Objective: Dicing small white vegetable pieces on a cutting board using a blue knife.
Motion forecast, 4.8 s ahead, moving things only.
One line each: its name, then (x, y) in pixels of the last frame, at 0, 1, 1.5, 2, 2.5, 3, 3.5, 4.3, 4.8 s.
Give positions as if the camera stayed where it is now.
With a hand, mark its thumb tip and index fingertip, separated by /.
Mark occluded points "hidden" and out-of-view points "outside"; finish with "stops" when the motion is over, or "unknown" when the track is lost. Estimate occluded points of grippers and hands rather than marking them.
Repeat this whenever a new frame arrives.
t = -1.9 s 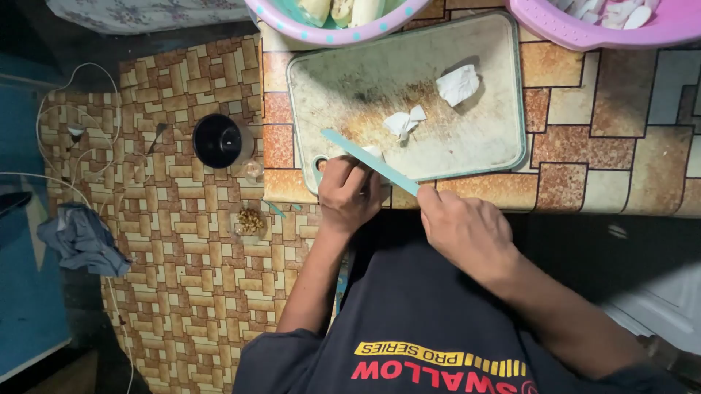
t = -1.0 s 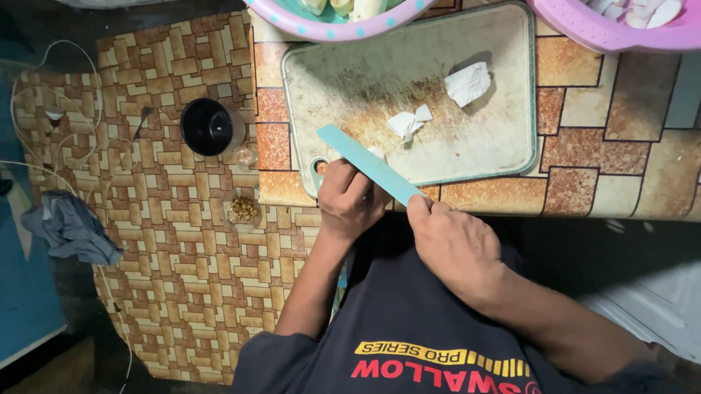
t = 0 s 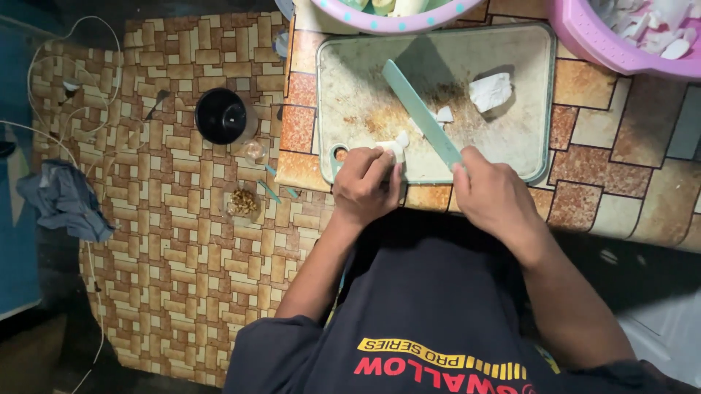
light blue cleaver knife: (438, 138) (409, 173) (410, 147) (436, 157) (419, 180) (420, 181) (411, 176) (395, 156) (414, 172)
left hand: (397, 164)/(392, 157) (393, 160)/(387, 174) (396, 155)/(392, 151) (397, 160)/(393, 154) (394, 161)/(386, 174) stops
right hand: (454, 168)/(471, 174) (441, 210)/(446, 207) (429, 173)/(444, 179) (461, 188)/(471, 195) (446, 216)/(457, 222) (448, 216)/(459, 225) (444, 212)/(449, 210) (429, 192)/(431, 189) (442, 208)/(448, 212)

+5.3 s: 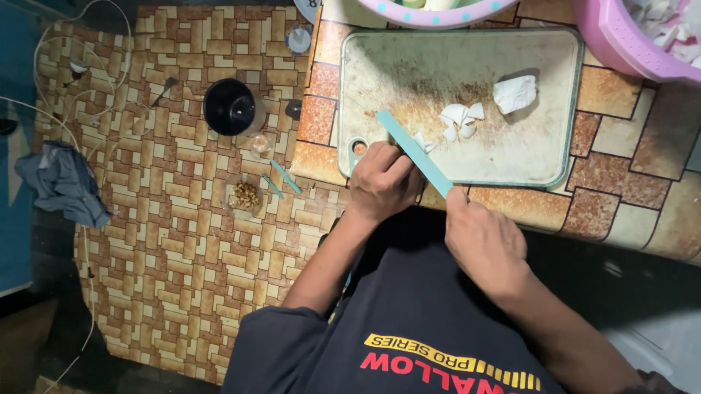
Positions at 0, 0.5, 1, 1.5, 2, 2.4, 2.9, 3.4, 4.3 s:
light blue cleaver knife: (432, 171) (429, 154) (453, 178) (440, 182) (440, 183) (436, 185) (426, 168) (417, 158) (429, 163)
left hand: (412, 158)/(403, 175) (413, 160)/(412, 162) (420, 162)/(418, 159) (417, 155)/(408, 171) (413, 157)/(406, 171) (417, 154)/(408, 172) (417, 156)/(407, 171) (416, 154)/(405, 172) (420, 159)/(412, 164)
right hand: (460, 211)/(464, 209) (451, 189)/(457, 191) (479, 212)/(484, 218) (468, 220)/(477, 230) (463, 222)/(475, 229) (467, 226)/(468, 225) (456, 207)/(459, 207) (450, 198)/(449, 198) (462, 198)/(461, 194)

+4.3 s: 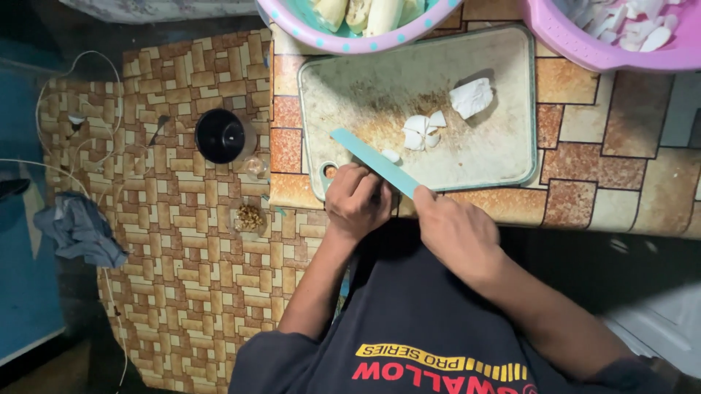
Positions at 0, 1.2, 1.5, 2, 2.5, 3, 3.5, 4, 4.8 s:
light blue cleaver knife: (396, 177) (417, 205) (414, 203) (390, 179) (408, 190) (405, 186) (381, 162) (509, 205) (473, 197)
small peeled white vegetable chunk: hidden (378, 167) (379, 167) (378, 164) (380, 164) hidden hidden hidden (364, 157)
left hand: (383, 178)/(377, 184) (384, 175)/(375, 187) (380, 173)/(373, 190) (377, 172)/(369, 191) (378, 175)/(374, 188) (382, 178)/(377, 183) (389, 184)/(378, 181) (378, 166)/(380, 153) (403, 147)/(439, 115)
right hand: (432, 208)/(433, 203) (446, 234)/(459, 249) (445, 235)/(457, 251) (424, 212)/(429, 217) (443, 222)/(449, 228) (440, 218)/(441, 222) (412, 193)/(416, 192) (525, 237)/(535, 265) (487, 217)/(475, 233)

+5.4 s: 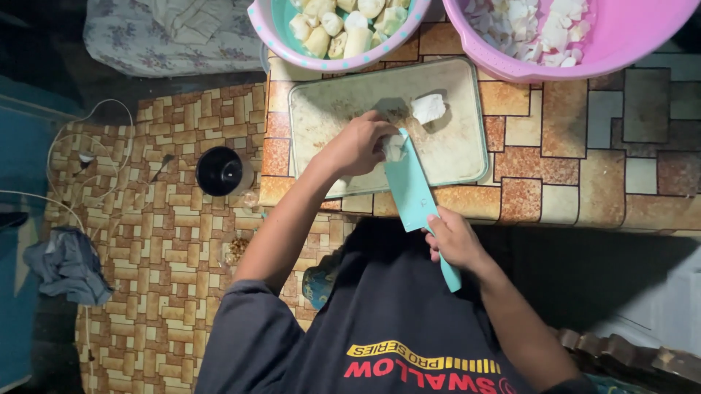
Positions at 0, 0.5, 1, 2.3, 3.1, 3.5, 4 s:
light blue cleaver knife: (414, 200) (435, 198) (583, 32) (424, 196) (400, 188) (393, 196) (386, 190)
small peeled white vegetable chunk: (343, 166) (343, 166) (343, 166) (343, 165) (359, 158) stops
pile of thin white vegetable slices: (394, 147) (417, 135) outside hidden hidden hidden hidden
left hand: (382, 155)/(396, 132) (345, 141)/(350, 114) (382, 184)/(380, 179) (335, 172)/(339, 155) (352, 158)/(360, 155) (355, 152)/(354, 153) (357, 152)/(356, 150)
right hand: (428, 215)/(424, 232) (453, 217)/(441, 226) (597, 71)/(579, 80) (442, 227)/(440, 241) (427, 221)/(424, 207) (418, 228)/(421, 226) (406, 218)/(414, 223)

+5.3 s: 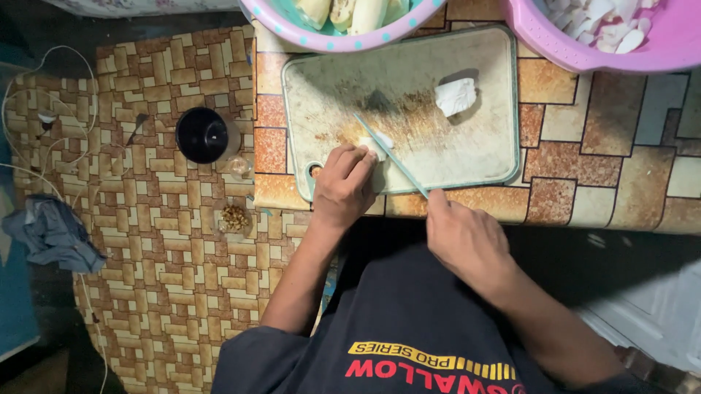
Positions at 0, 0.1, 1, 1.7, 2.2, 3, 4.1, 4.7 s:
light blue cleaver knife: (410, 176) (418, 178) (407, 190) (389, 168) (393, 164) (405, 188) (380, 153) (425, 169)
right hand: (435, 215)/(440, 214) (439, 213)/(448, 212) (434, 228)/(441, 237) (415, 203)/(418, 204) (422, 204)/(422, 205) (436, 225)/(438, 227) (411, 195)/(411, 191) (450, 217)/(451, 217)

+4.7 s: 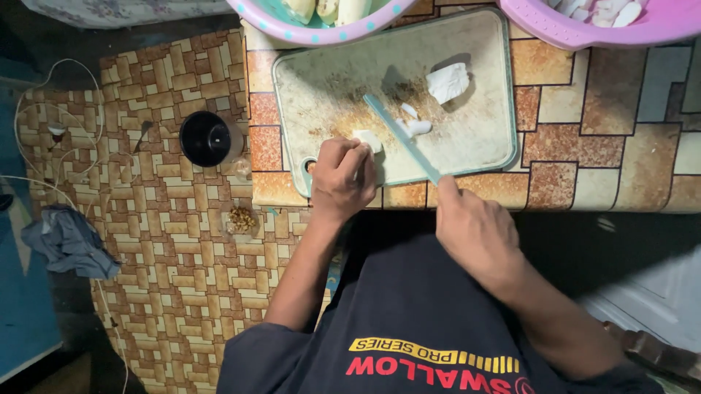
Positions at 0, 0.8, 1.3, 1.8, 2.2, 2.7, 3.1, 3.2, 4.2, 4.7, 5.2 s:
light blue cleaver knife: (421, 159) (504, 231) (490, 204) (476, 201) (464, 200) (461, 202) (461, 202) (460, 203) (676, 96) outside (692, 93)
small peeled white vegetable chunk: (367, 142) hidden hidden hidden hidden hidden hidden hidden (365, 160) (364, 163) (369, 168)
few small white vegetable slices: (413, 123) (419, 125) (417, 124) (421, 121) (420, 124) (420, 129) (427, 133) (425, 134) hidden hidden outside
left hand: (366, 151)/(368, 151) (396, 129)/(385, 131) (405, 134)/(401, 131) (419, 128)/(414, 125) (412, 140)/(416, 130) (412, 116)/(405, 118) (419, 132)/(413, 133) (416, 139)/(414, 141) (351, 149)/(357, 140) (369, 163)/(362, 152) (383, 159)/(385, 144)
right hand: (447, 206)/(449, 206) (524, 270)/(539, 273) (500, 232)/(505, 251) (487, 225)/(488, 236) (478, 225)/(474, 232) (474, 225)/(468, 232) (471, 225)/(468, 232) (471, 226)/(468, 233) (663, 159)/(638, 181) (694, 119)/(677, 146) (698, 154)/(672, 166)

